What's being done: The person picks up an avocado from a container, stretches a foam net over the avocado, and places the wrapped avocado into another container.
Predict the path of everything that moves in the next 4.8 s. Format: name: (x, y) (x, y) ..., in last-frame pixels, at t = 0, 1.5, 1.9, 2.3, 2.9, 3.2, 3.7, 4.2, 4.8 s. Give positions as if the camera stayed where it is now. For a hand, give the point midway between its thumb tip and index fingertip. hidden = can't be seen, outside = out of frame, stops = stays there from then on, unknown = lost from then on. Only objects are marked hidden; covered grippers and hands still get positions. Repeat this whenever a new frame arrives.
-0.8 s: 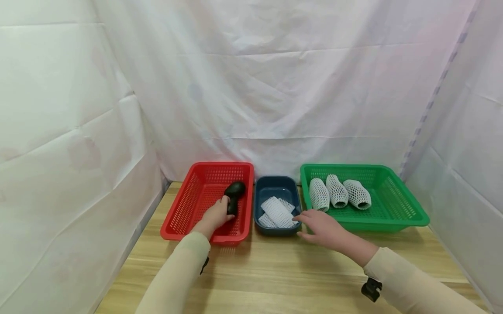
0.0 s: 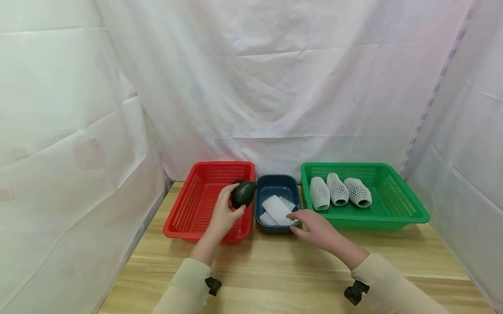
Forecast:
dark green avocado: (244, 194) (277, 243) (278, 243) (279, 243) (281, 246) (281, 245) (281, 251) stops
left hand: (242, 197) (271, 237) (270, 239) (271, 241) (271, 242) (270, 241) (262, 236) (273, 238) (273, 233)
right hand: (289, 225) (290, 240) (291, 242) (290, 241) (292, 241) (294, 241) (292, 237) (278, 229) (282, 218)

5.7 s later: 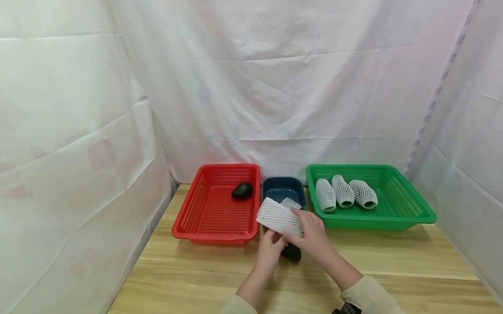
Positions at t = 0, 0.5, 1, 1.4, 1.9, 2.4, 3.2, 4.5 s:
dark green avocado: (292, 252) (292, 252) (290, 248) (291, 247) (292, 233) (292, 231) (295, 233) (296, 232)
white foam net: (280, 218) (293, 219) (309, 233) (316, 240) (323, 243) (314, 242) (304, 234) (312, 226)
left hand: (288, 232) (298, 240) (283, 239) (286, 242) (288, 229) (287, 226) (285, 227) (290, 229)
right hand: (287, 221) (295, 221) (312, 239) (321, 250) (327, 254) (315, 250) (302, 238) (293, 232)

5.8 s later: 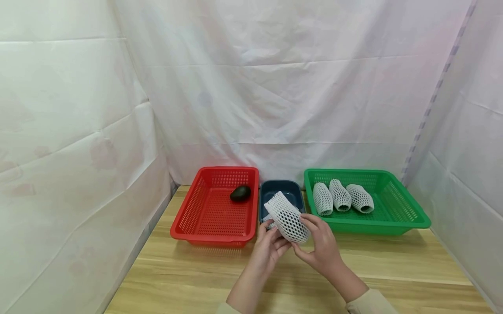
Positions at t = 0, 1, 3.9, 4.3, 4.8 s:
dark green avocado: (292, 228) (299, 223) (381, 201) (383, 201) (386, 200)
white foam net: (288, 219) (297, 216) (377, 199) (380, 199) (383, 198)
left hand: (275, 223) (283, 230) (343, 224) (341, 219) (319, 212)
right hand: (298, 232) (315, 228) (385, 194) (365, 197) (344, 205)

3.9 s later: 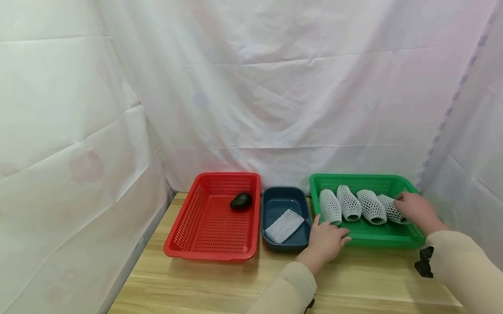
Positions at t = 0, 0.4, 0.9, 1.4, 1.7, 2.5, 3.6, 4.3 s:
dark green avocado: (241, 201) (241, 201) (241, 201) (241, 201) (243, 201) (247, 200) (241, 184) (278, 218)
left hand: (354, 238) (351, 233) (327, 226) (287, 221) (265, 204) (247, 205) (247, 189) (282, 219)
right hand: (401, 203) (378, 208) (355, 218) (343, 229) (328, 244) (304, 280) (300, 265) (295, 236)

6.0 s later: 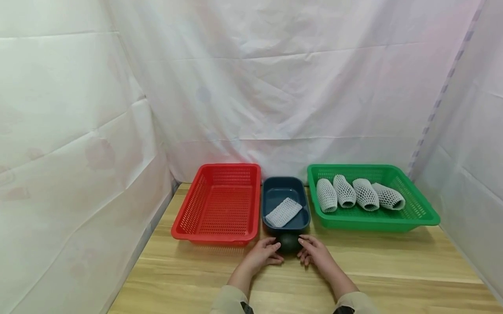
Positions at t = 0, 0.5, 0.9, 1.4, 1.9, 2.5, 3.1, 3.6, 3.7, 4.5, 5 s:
left hand: (281, 244) (279, 242) (277, 239) (277, 239) (276, 239) (272, 243) (278, 247) (278, 233) stops
right hand: (299, 240) (299, 241) (298, 242) (296, 244) (297, 244) (299, 242) (302, 243) (293, 234) (292, 230) (284, 226) (285, 227)

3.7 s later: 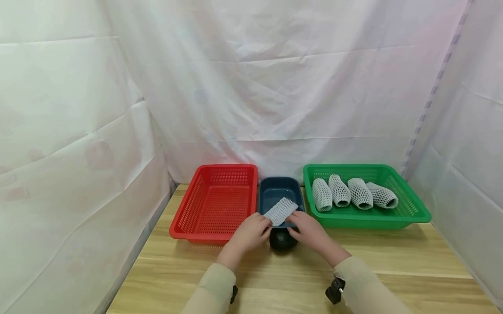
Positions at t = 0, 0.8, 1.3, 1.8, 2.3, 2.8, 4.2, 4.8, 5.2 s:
white foam net: (281, 211) (279, 211) (279, 211) (278, 210) (272, 208) (279, 216) (307, 219) (311, 230) (316, 233)
left hand: (272, 229) (272, 230) (272, 229) (271, 228) (265, 216) (271, 221) (277, 236) stops
right hand: (287, 229) (280, 225) (281, 226) (280, 215) (282, 208) (282, 212) (319, 225) (325, 234) (329, 236)

